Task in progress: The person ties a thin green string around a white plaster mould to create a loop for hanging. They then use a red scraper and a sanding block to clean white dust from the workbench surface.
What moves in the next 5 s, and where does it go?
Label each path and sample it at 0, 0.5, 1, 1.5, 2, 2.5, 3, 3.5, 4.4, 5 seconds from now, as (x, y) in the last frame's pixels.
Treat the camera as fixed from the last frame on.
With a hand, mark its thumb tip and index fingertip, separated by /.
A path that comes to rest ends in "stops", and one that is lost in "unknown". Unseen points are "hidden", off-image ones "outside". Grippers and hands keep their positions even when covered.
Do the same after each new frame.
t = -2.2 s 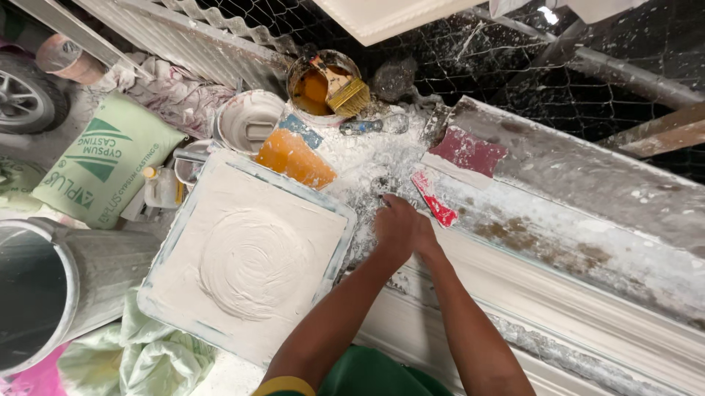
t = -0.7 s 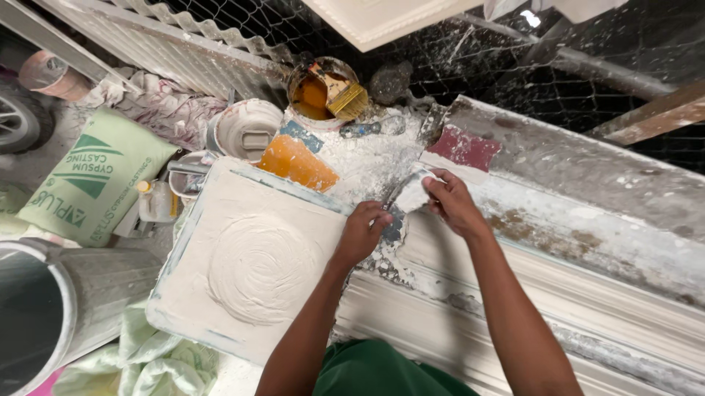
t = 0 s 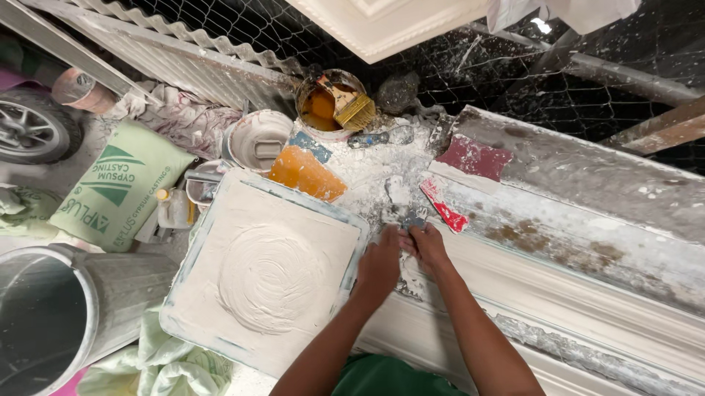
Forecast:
metal putty knife: (389, 217) (400, 220) (395, 198) (400, 213) (401, 206) (393, 193) (393, 194) (379, 210) (392, 204) (400, 209)
left hand: (392, 254)/(393, 232) (408, 255)/(407, 229) (412, 237)/(407, 219) (414, 239)/(407, 221) (415, 240)/(411, 213) (416, 229)/(410, 210) (409, 227)/(404, 200) (385, 238)/(381, 220) (409, 236)/(403, 223) (416, 238)/(408, 223)
right hand: (409, 222)/(408, 222) (407, 215)/(403, 223) (401, 220)/(400, 220) (410, 216)/(402, 217) (400, 217)/(399, 214) (402, 223)/(402, 219) (401, 225)/(405, 218) (403, 232)/(404, 218) (404, 219)/(401, 216) (393, 233)/(395, 224)

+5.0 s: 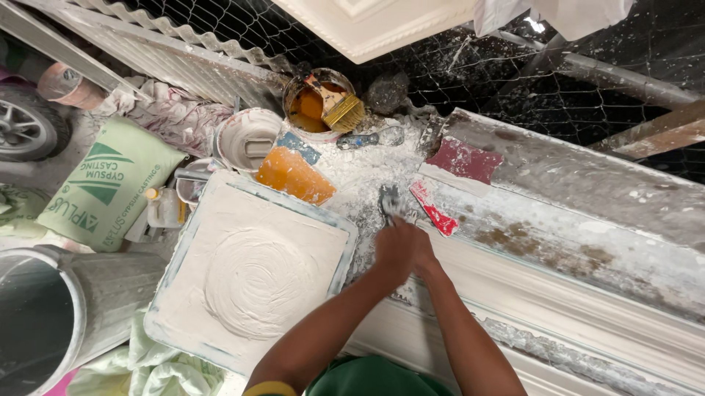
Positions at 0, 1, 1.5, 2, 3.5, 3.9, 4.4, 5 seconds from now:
grey-blue flat scraper: (388, 201) (397, 209) (394, 230) hidden hidden (395, 234) (520, 201) (526, 204)
metal putty knife: (392, 210) (382, 214) (376, 216) (381, 208) (383, 201) (379, 198) (376, 206) (367, 215)
left hand: (408, 239)/(400, 224) (381, 216)/(381, 214) (380, 255)/(379, 235) (398, 233)/(386, 219) (393, 238)/(391, 234) (379, 219)/(384, 213) (367, 232)/(369, 223) (367, 245)/(365, 230)
right hand: (385, 234)/(387, 225) (415, 195)/(419, 190) (395, 225)/(399, 224) (393, 226)/(393, 224) (393, 226)/(394, 223) (402, 230)/(405, 225) (545, 205)/(545, 202) (430, 227)/(445, 207)

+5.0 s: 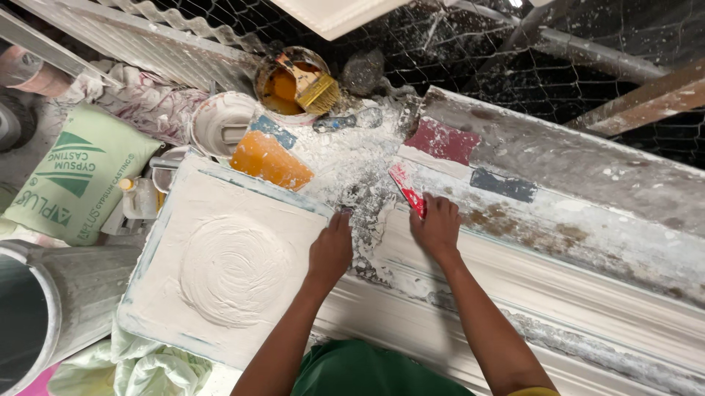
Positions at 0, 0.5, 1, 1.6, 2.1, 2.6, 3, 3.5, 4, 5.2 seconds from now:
red plastic scraper: (408, 191) (359, 201) (356, 191) (360, 186) (363, 191) (354, 184) (356, 188) (342, 184) (349, 212) (361, 198)
metal putty knife: (348, 200) (350, 201) (370, 204) (371, 199) (360, 185) (368, 207) (353, 191) (366, 181) (348, 167) (368, 215)
left hand: (349, 230)/(346, 215) (347, 240)/(346, 215) (381, 237)/(380, 216) (383, 226)/(383, 207) (380, 228)/(377, 209) (390, 228)/(381, 208) (381, 229)/(377, 216) (387, 216)/(383, 195) (350, 211)/(351, 206) (379, 238)/(372, 228)
right hand: (411, 211)/(427, 191) (374, 204)/(369, 207) (374, 207)/(371, 215) (370, 211)/(367, 213) (368, 215)/(364, 212) (372, 218)/(366, 214) (372, 209)/(369, 213) (368, 219)/(373, 209) (401, 201)/(399, 194) (379, 207)/(378, 205)

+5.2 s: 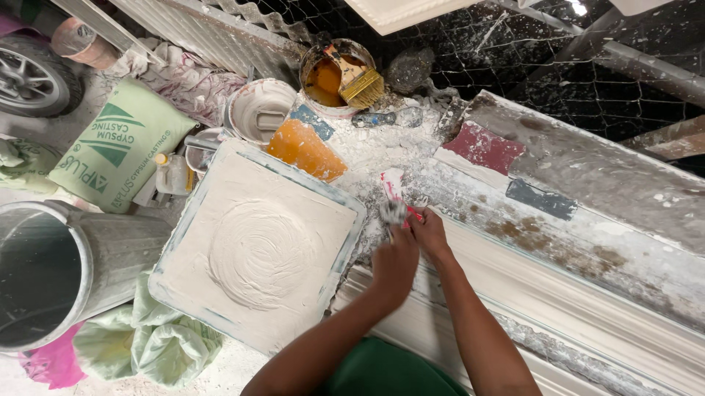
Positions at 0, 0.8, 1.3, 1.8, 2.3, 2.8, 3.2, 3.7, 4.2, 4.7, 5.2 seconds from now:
red plastic scraper: (399, 198) (414, 214) (396, 196) (394, 188) (398, 194) (402, 197) (413, 193) (395, 205) (395, 196) (393, 200) (407, 210)
metal putty knife: (393, 215) (390, 187) (396, 219) (393, 199) (392, 207) (387, 199) (386, 169) (383, 207) (394, 210) (401, 215) (389, 178)
left hand: (401, 239)/(395, 228) (399, 222)/(399, 213) (398, 243)/(398, 223) (407, 224)/(400, 206) (403, 230)/(402, 202) (402, 225)/(399, 217) (385, 204)/(377, 183) (380, 241)/(381, 226) (400, 237)/(398, 226) (395, 240)/(396, 225) (381, 220)/(390, 200)
right hand: (405, 208)/(404, 206) (399, 209)/(399, 206) (402, 215)/(405, 207) (401, 209)/(403, 209) (402, 210)/(404, 207) (405, 204)/(405, 201) (419, 211)/(427, 204) (399, 219)/(405, 208) (391, 214)/(391, 214) (390, 216)/(389, 218) (397, 217)/(400, 216)

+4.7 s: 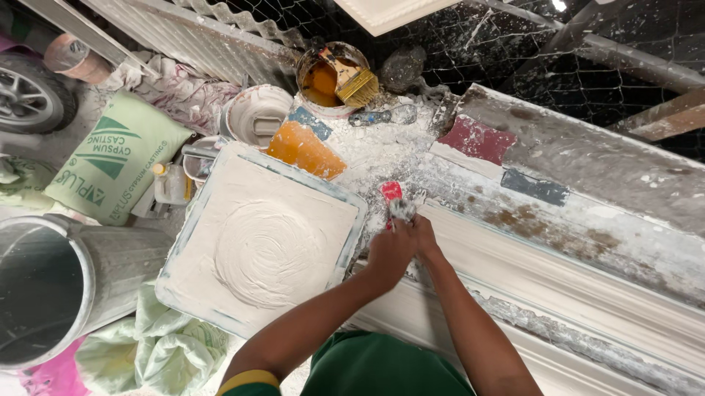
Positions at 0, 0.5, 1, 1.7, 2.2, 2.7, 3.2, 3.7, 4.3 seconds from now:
red plastic scraper: (392, 197) (406, 206) (407, 207) (405, 210) (396, 191) (439, 204) (540, 194) stops
wide maroon scraper: (476, 142) (476, 142) (476, 142) (476, 142) (476, 142) (476, 142) (476, 142) (476, 142) (462, 155)
metal putty knife: (400, 211) (387, 175) (371, 168) (381, 197) (396, 200) (387, 176) (387, 191) (376, 199) (378, 206)
left hand: (395, 237)/(396, 222) (381, 216)/(390, 197) (377, 195)/(371, 193) (395, 239)/(390, 225) (412, 230)/(407, 225) (382, 209)/(385, 188) (381, 221)/(377, 204) (372, 229)/(370, 213) (370, 233)/(369, 214)
right hand: (389, 213)/(389, 215) (396, 213)/(399, 212) (428, 204)/(427, 206) (411, 207)/(408, 218) (406, 212)/(404, 208) (458, 208)/(452, 212) (559, 188)/(563, 194) (564, 198)/(599, 194) (475, 154)/(499, 143)

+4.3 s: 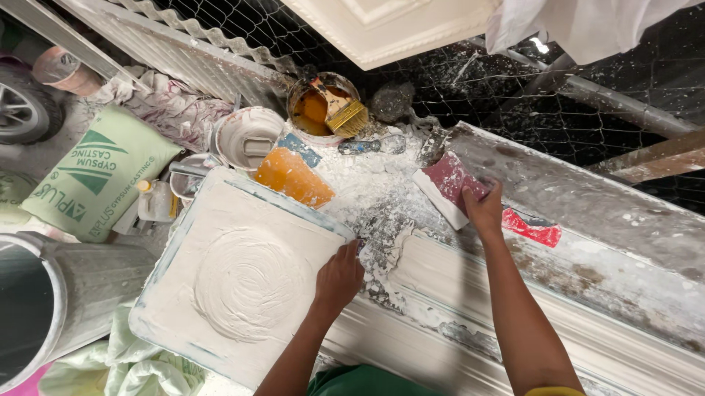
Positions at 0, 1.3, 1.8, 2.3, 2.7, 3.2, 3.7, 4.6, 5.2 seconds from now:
wide maroon scraper: (449, 187) (393, 200) (394, 214) (382, 220) (383, 219) (379, 218) (399, 220) (402, 221) (393, 223)
metal putty knife: (366, 232) (376, 227) (383, 208) (402, 199) (399, 198) (399, 189) (362, 198) (368, 217) (392, 230)
left hand: (357, 260)/(357, 240) (388, 264)/(377, 244) (390, 240)/(389, 233) (418, 230)/(413, 213) (419, 231)/(417, 217) (413, 214)/(409, 210) (358, 230)/(357, 217) (391, 250)/(392, 241) (395, 244)/(394, 235)
right hand: (463, 182)/(486, 173) (397, 204)/(409, 211) (395, 222)/(402, 229) (393, 227)/(390, 216) (395, 230)/(392, 225) (392, 221)/(397, 221) (407, 239)/(401, 226) (395, 242)/(394, 228) (391, 246)/(389, 230)

